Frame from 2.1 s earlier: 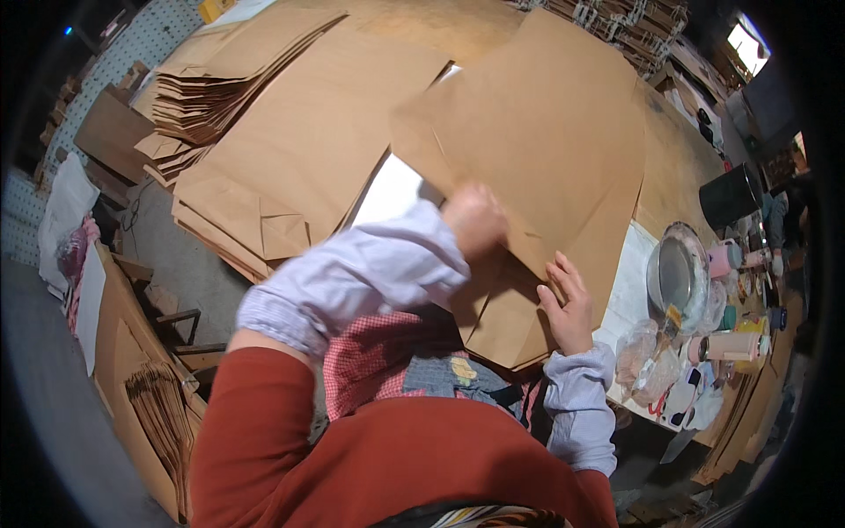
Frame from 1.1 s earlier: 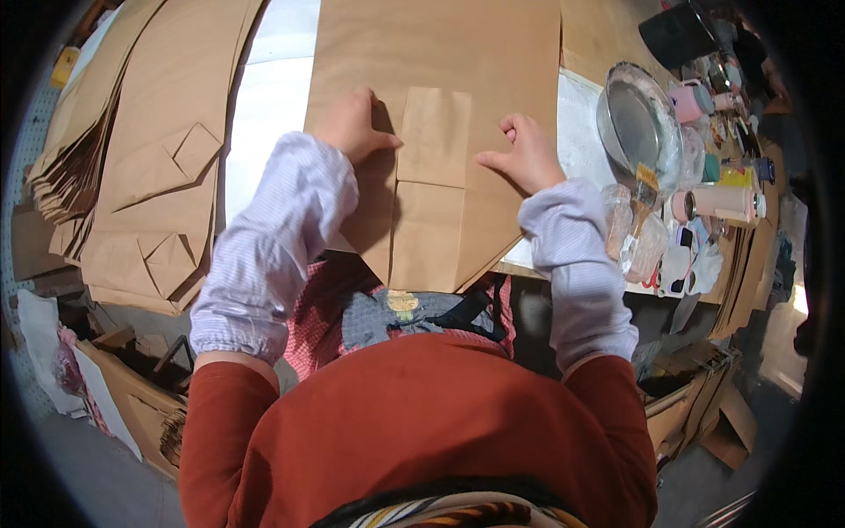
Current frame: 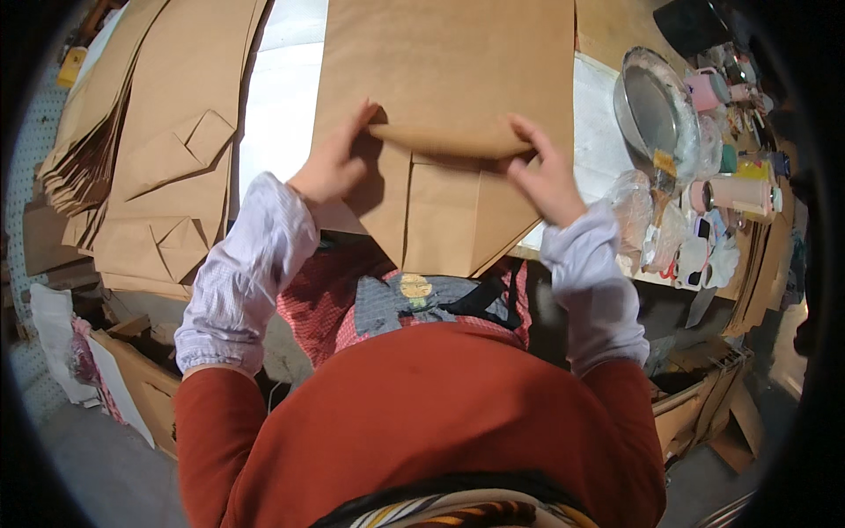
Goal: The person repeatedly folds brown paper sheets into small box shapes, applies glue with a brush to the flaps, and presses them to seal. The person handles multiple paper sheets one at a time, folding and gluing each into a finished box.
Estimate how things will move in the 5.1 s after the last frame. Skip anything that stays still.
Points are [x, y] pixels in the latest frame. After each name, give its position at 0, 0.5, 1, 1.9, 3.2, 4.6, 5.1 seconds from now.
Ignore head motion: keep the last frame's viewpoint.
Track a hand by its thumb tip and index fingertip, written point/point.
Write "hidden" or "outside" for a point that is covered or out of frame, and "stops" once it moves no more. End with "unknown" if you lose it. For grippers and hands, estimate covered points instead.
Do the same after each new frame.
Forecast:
brown paper bag: [444, 112] [448, 122] [446, 118] [444, 119] [451, 101] [473, 84] [451, 104]
glue brush: [661, 187] [661, 187] [661, 187] [661, 187] [661, 187] [684, 164] [652, 150]
left hand: [373, 158]/[372, 105] [408, 121]/[399, 99] [417, 101]/[420, 87] [416, 95]/[415, 80] [376, 169]/[396, 134] [374, 227]/[386, 116] [402, 228]/[401, 96]
right hand: [502, 163]/[513, 120] [491, 140]/[499, 110] [408, 144]/[416, 141] [394, 162]/[410, 166] [534, 203]/[522, 190] [683, 167]/[681, 158] [668, 144]/[653, 132]

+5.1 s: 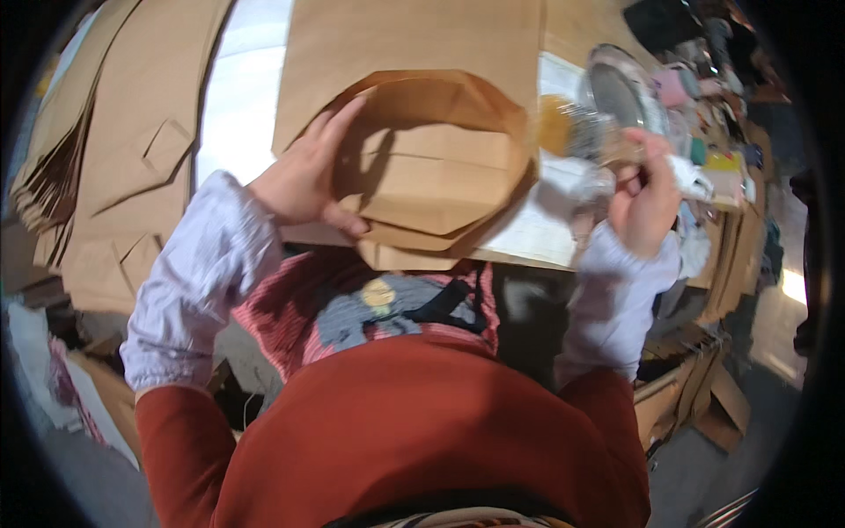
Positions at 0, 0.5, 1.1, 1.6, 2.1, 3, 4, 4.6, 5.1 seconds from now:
brown paper bag: [409, 106] [405, 116] [406, 118] [404, 115] [412, 122] [407, 127] [414, 125] [409, 128] [410, 136]
glue brush: [618, 145] [400, 161] [518, 177] [488, 143] [410, 151] [470, 91] [453, 240] [428, 297] [412, 307]
left hand: [361, 234]/[359, 99] [370, 221]/[365, 103] [353, 210]/[343, 158] [356, 184]/[341, 165] [358, 134]/[346, 125] [402, 152]/[409, 137] [366, 159]/[362, 109] [364, 140]/[366, 101] [362, 130]/[366, 111]
right hand: [635, 139]/[619, 128] [393, 151]/[395, 158] [507, 181]/[499, 163] [485, 137]/[482, 128] [397, 142]/[400, 149] [515, 106]/[486, 91] [459, 227]/[451, 216] [422, 295]/[417, 276] [433, 313]/[424, 300]

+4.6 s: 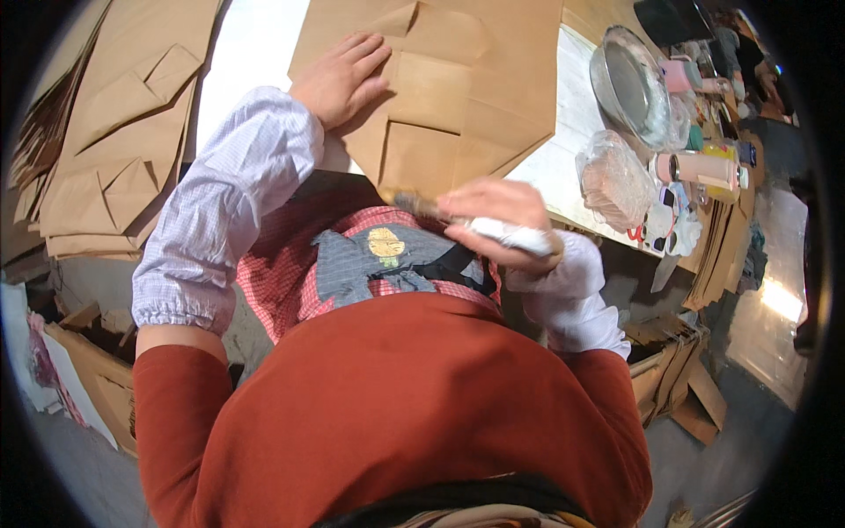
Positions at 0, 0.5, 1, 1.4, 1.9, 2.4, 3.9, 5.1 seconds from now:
brown paper bag: [429, 73] [428, 80] [433, 70] [440, 53] [432, 38] [453, 39] [440, 77] [441, 39]
glue brush: [462, 219] [438, 236] [499, 183] [518, 36] [429, 12] [637, 154] [635, 147] [635, 147]
left hand: [381, 79]/[387, 43] [381, 69]/[386, 52] [376, 71]/[386, 53] [375, 76]/[386, 56] [376, 83]/[367, 67] [363, 77]/[363, 65] [330, 148]/[350, 130] [393, 126]/[393, 57]
right hand: [443, 229]/[441, 206] [450, 252]/[443, 236] [488, 187]/[485, 177] [510, 29]/[509, 38] [420, 13]/[431, 20] [632, 182]/[632, 161] [488, 177]/[488, 158] [419, 143]/[453, 83]

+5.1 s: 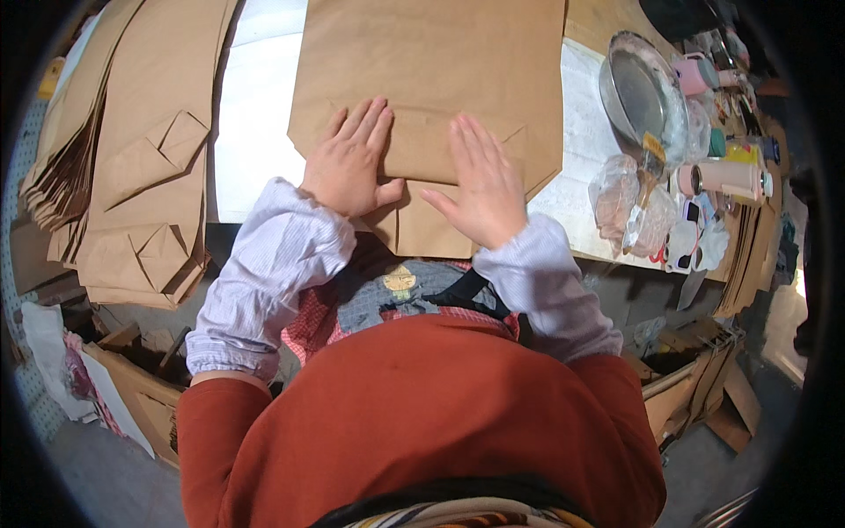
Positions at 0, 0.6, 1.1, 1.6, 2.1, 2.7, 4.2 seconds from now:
brown paper bag: [429, 90] outside [162, 80] [158, 100] stops
brown paper bag: [430, 227] [430, 227] [430, 227] [428, 95] [429, 122] [426, 122] [422, 134]
left hand: [400, 175]/[392, 104] [339, 97]/[333, 83] [142, 174]/[150, 139] [339, 123]/[339, 107] [334, 132]/[337, 124] [398, 207]/[389, 136] [387, 125]/[381, 97]
right hand: [428, 188]/[454, 124] [476, 130]/[475, 107] [468, 132]/[468, 118] [512, 142]/[525, 118] [522, 145]/[518, 138] [425, 212]/[434, 140] [402, 131]/[397, 116]

